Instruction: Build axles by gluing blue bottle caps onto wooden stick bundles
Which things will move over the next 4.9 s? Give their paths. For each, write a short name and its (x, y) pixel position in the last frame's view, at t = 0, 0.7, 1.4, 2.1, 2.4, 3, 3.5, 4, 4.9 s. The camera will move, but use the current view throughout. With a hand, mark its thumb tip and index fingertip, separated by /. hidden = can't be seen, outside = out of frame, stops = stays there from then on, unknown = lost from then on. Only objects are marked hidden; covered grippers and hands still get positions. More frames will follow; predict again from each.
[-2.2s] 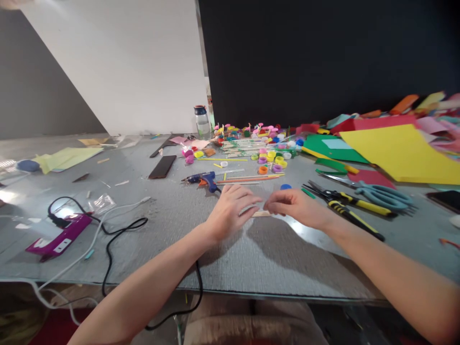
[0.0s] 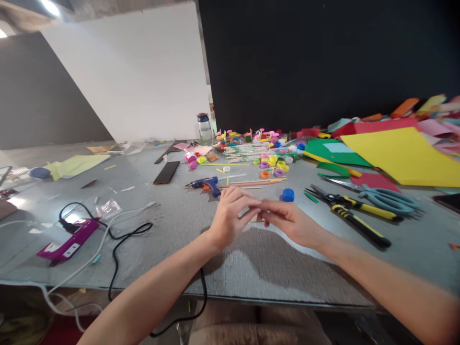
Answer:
blue bottle cap wheel: (233, 196) (233, 196) (241, 205) (254, 211) (252, 209) (252, 210) (259, 213) (258, 217) (257, 221)
left hand: (262, 209)/(262, 206) (236, 204)/(232, 179) (245, 210)/(243, 196) (256, 222)/(256, 206) (252, 218)/(252, 202) (255, 225)/(252, 203) (261, 238)/(257, 207) (256, 228)/(258, 209) (257, 226)/(263, 222)
right hand: (261, 215)/(252, 218) (263, 211)/(263, 212) (258, 220)/(255, 201) (256, 219)/(256, 208) (261, 212)/(260, 200) (267, 219)/(265, 201) (265, 226)/(261, 209) (263, 231)/(258, 211) (259, 230)/(256, 215)

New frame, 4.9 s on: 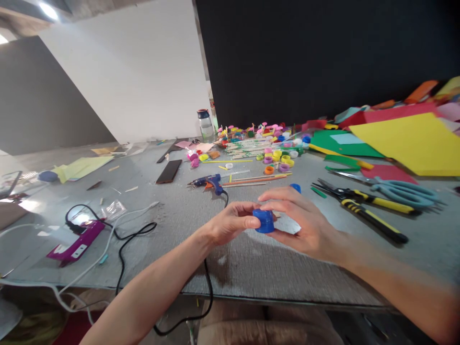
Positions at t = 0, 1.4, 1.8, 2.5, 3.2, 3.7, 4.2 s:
blue bottle cap wheel: (263, 220) (265, 209) (267, 212) (266, 206) (248, 201) (199, 172) (212, 193)
blue hot glue gun: (209, 181) (209, 181) (209, 181) (209, 181) (209, 181) (222, 174) (239, 166)
left hand: (263, 224)/(269, 219) (260, 220)/(260, 199) (263, 226)/(262, 204) (262, 215)/(259, 198) (248, 213)/(246, 193) (201, 180)/(197, 165) (219, 214)/(209, 182)
right hand: (265, 228)/(261, 213) (269, 219)/(272, 205) (273, 224)/(272, 211) (272, 212)/(269, 202) (269, 191)/(265, 186) (205, 188)/(209, 182) (239, 177)/(241, 178)

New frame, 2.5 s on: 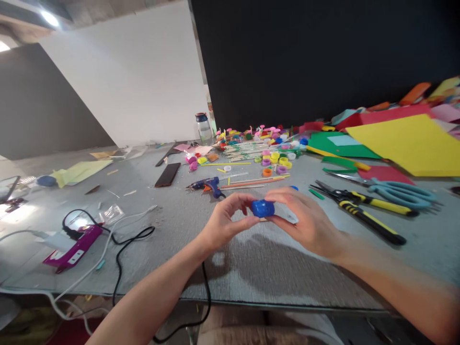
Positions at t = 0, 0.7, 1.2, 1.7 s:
blue bottle cap wheel: (263, 209) (245, 204) (197, 175) (209, 197)
blue hot glue gun: (207, 184) (207, 184) (220, 177) (236, 169)
left hand: (259, 219)/(257, 201) (245, 216)/(243, 196) (198, 184)/(194, 168) (215, 218)/(205, 186)
right hand: (269, 215)/(266, 205) (266, 194)/(263, 189) (204, 191)/(207, 185) (237, 180)/(239, 180)

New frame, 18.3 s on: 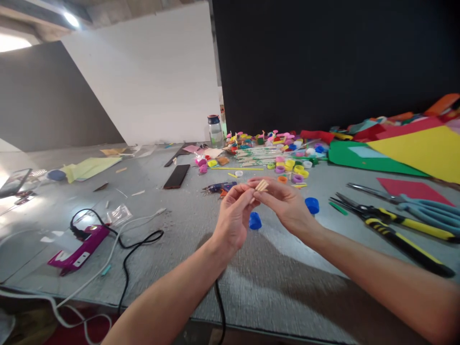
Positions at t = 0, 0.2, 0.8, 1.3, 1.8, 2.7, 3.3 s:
blue bottle cap wheel: (254, 220) (254, 220) (269, 220) (285, 223) stops
short wooden stick bundle: (259, 189) (271, 185) (301, 218) (320, 222) (319, 222) (319, 221) (319, 219)
left hand: (256, 188)/(251, 190) (263, 193)/(262, 191) (267, 227)/(272, 215) (286, 230)/(290, 214) (286, 227)/(294, 215) stops
right hand: (254, 191)/(251, 189) (267, 182)/(267, 194) (296, 217)/(299, 223) (311, 219)/(312, 227) (310, 220)/(313, 229) (306, 219)/(310, 227) (305, 215)/(314, 228)

